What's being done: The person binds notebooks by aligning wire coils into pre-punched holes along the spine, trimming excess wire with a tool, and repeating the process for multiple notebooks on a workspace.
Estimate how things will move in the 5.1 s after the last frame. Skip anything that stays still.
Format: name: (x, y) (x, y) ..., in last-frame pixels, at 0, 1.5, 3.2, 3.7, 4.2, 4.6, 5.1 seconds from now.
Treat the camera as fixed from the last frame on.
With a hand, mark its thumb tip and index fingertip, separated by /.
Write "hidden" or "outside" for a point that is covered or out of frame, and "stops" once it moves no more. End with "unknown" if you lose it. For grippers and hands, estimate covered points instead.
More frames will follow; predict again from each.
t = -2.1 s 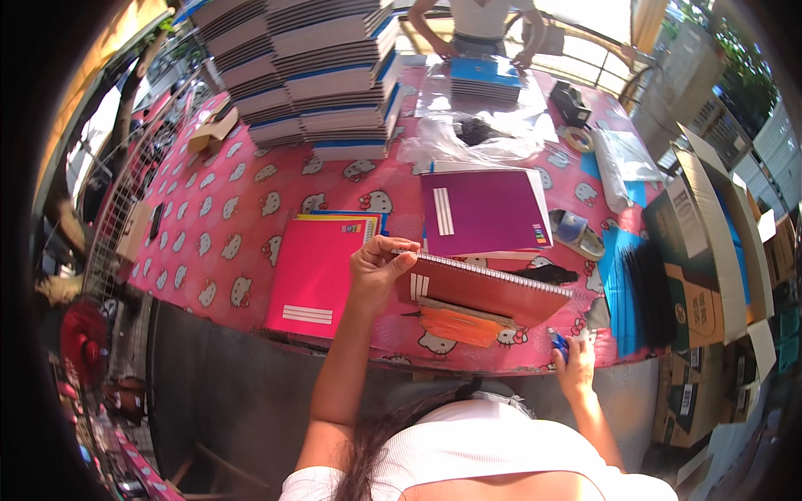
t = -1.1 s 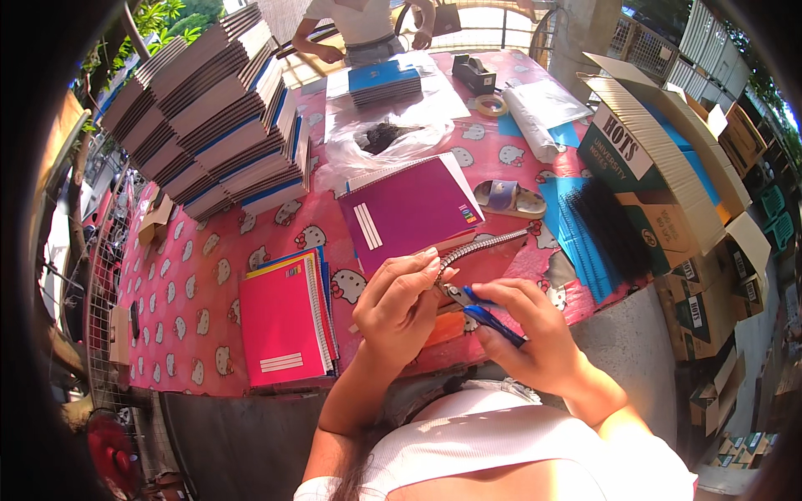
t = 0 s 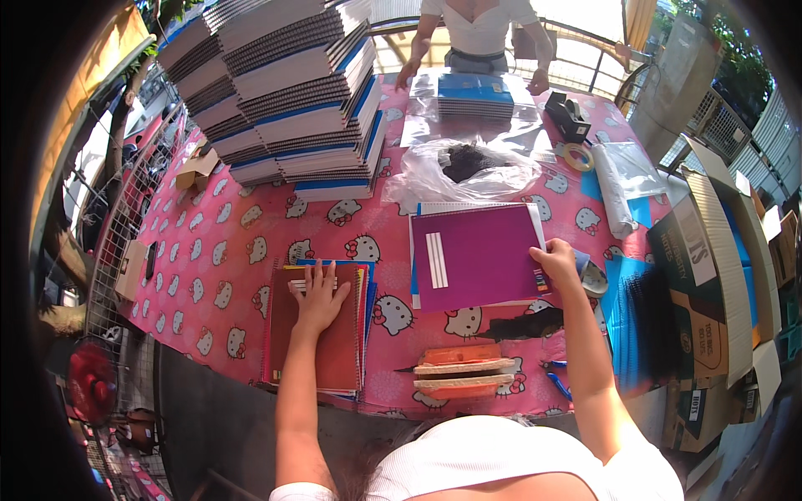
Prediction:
purple notebook: (479, 257) (510, 257) (496, 249) (501, 262) (500, 238) (516, 281) (516, 281)
orange notebook: hidden hidden (414, 250) (423, 266) (381, 220) (442, 271) (472, 232)
left hand: (348, 276)/(335, 261) (428, 236)/(434, 232) (424, 228)/(414, 235) (416, 239)/(396, 227) (331, 215)/(326, 203) (333, 271)/(328, 251) (419, 244)/(412, 229)
right hand: (533, 250)/(544, 253) (567, 251)/(569, 244) (554, 242)/(554, 236) (554, 254)/(554, 247) (553, 241)/(556, 234) (516, 298)/(533, 245) (529, 260)/(536, 234)

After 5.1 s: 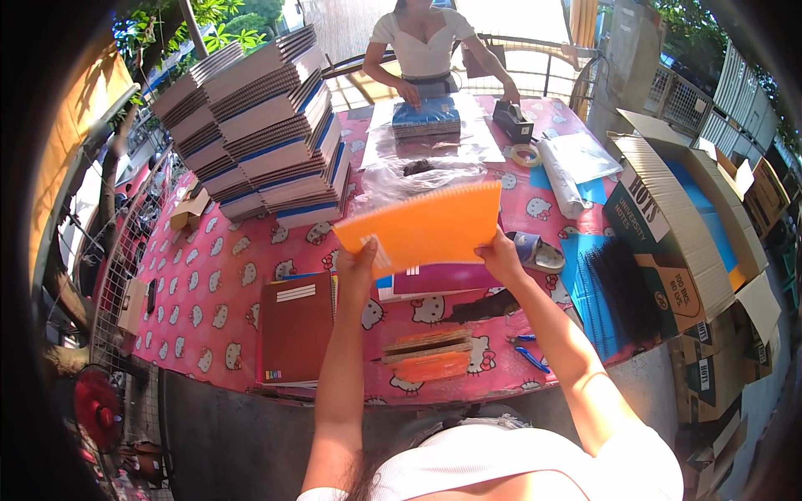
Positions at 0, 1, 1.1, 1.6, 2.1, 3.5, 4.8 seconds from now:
orange notebook: (420, 228) (423, 340) (436, 337) (431, 338) (427, 342) (420, 345) (419, 349)
blue slide slipper: (536, 252) (536, 252) (536, 252) (536, 252) (536, 252) (536, 252) (528, 283)
black wire coil: hidden hidden hidden (526, 333) (526, 335) (551, 329) (534, 337)
left hand: (373, 241)/(368, 232) (481, 350)/(481, 310) (484, 339)/(485, 314) (492, 339)/(486, 331) (493, 342)/(492, 332) (487, 349)/(480, 334) (486, 350)/(474, 341)
right hand: (480, 248)/(482, 223) (525, 328)/(528, 317) (575, 282)/(580, 276) (530, 336)/(529, 319) (523, 341)/(518, 326) (504, 340)/(504, 327) (524, 314)/(508, 294)

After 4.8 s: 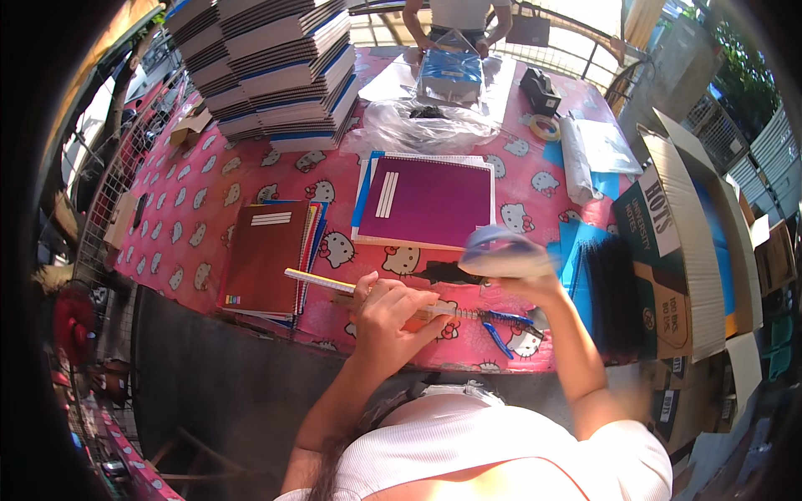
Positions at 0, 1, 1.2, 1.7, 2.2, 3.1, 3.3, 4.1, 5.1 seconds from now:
blue-handled wire cutters: (499, 328) (499, 328) (499, 328) (499, 328) (499, 328) (501, 352) (449, 370) (437, 358) (492, 344)
orange notebook: (370, 298) (412, 296) (408, 294) (415, 285) (406, 280) (412, 286) (411, 289) (461, 297) (259, 248)
blue slide slipper: (506, 254) (428, 263) (421, 255) (353, 252) (326, 240) (524, 227) stops
black wire coil: (499, 316) (508, 301) (483, 301) (453, 278) (421, 273) (412, 272) (413, 273) (474, 285) (225, 249)
left hand: (443, 316)/(431, 304) (375, 292)/(352, 274) (372, 292)/(351, 271) (343, 278)/(324, 259) (314, 270)/(308, 249) (319, 252)/(319, 245) (328, 249)/(324, 242) (420, 313)/(417, 303) (214, 256)/(202, 256)
right hand: (495, 287)/(482, 260) (443, 277)/(429, 246) (441, 276)/(422, 242) (407, 265)/(391, 236) (380, 250)/(363, 218) (494, 361)/(510, 337) (451, 378)/(461, 348) (431, 369)/(447, 341) (481, 207)/(503, 213)

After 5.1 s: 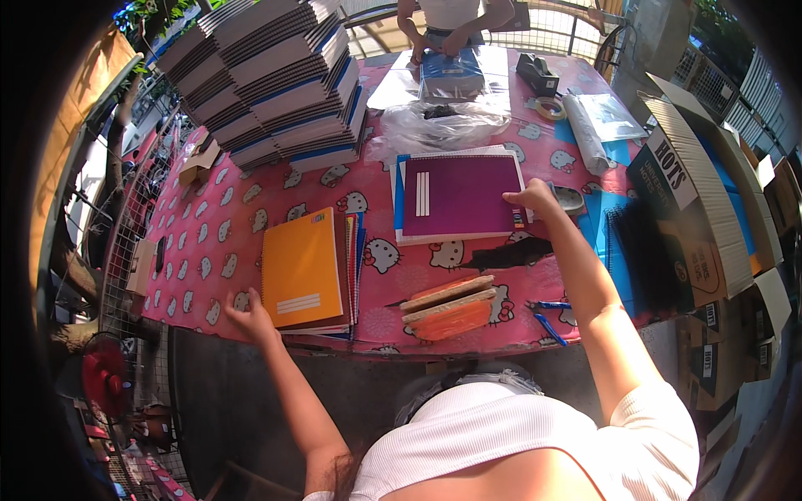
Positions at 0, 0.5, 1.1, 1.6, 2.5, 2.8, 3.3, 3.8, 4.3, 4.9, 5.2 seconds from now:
purple notebook: (461, 194) (438, 178) (438, 229) (426, 300) (436, 295) (437, 296) (435, 299) (431, 297) (434, 308) (425, 302) (431, 298)
blue slide slipper: (564, 200) (564, 200) (564, 200) (564, 200) (564, 200) (564, 200) (564, 200) (564, 200) (540, 201) (553, 266) (499, 264)
black wire coil: hidden hidden hidden hidden (548, 288) (557, 294) (566, 299) (591, 287) (562, 298) (552, 303) (547, 291)
left hand: (251, 286)/(238, 289) (377, 173)/(356, 153) (375, 254)/(347, 234) (464, 298)/(447, 253) (494, 304)/(496, 288) (500, 304)/(495, 290) (499, 307)/(494, 294) (488, 306)/(481, 292) (491, 314)/(487, 299) (494, 314)/(484, 304) (488, 307)/(475, 296)
right hand: (506, 193)/(528, 195) (505, 179)/(513, 158) (502, 260)/(503, 229) (492, 314)/(495, 304) (547, 299)/(543, 276) (538, 303)/(530, 285) (539, 296)/(522, 288) (531, 303)/(525, 285) (560, 211)/(559, 183) (521, 288)/(508, 256) (514, 281)/(499, 249)

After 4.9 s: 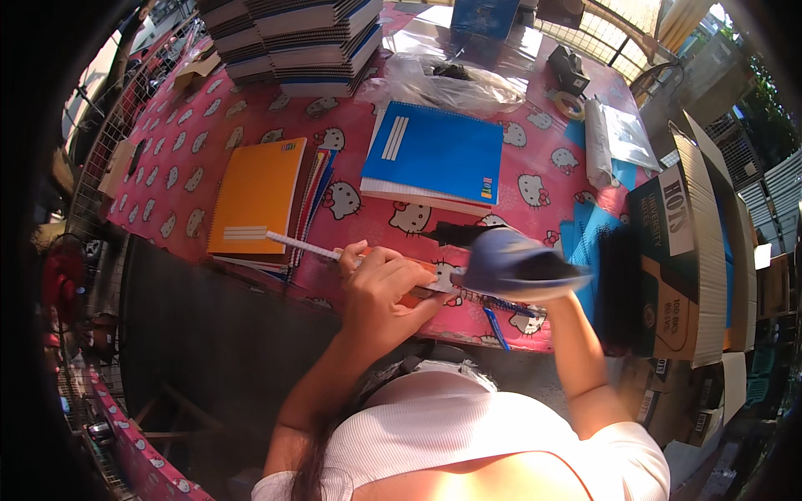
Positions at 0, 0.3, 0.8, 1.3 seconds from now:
blue slide slipper: (520, 266) (462, 245) (482, 226) (473, 213)
black wire coil: (508, 304) (507, 289) (476, 286) (485, 283)
left hand: (440, 298)/(430, 285) (435, 289)/(423, 273) (391, 277)/(370, 254) (390, 275)/(365, 248)
right hand: (479, 277)/(475, 238) (475, 267)/(469, 229) (470, 259)/(462, 223) (450, 258)/(433, 212)

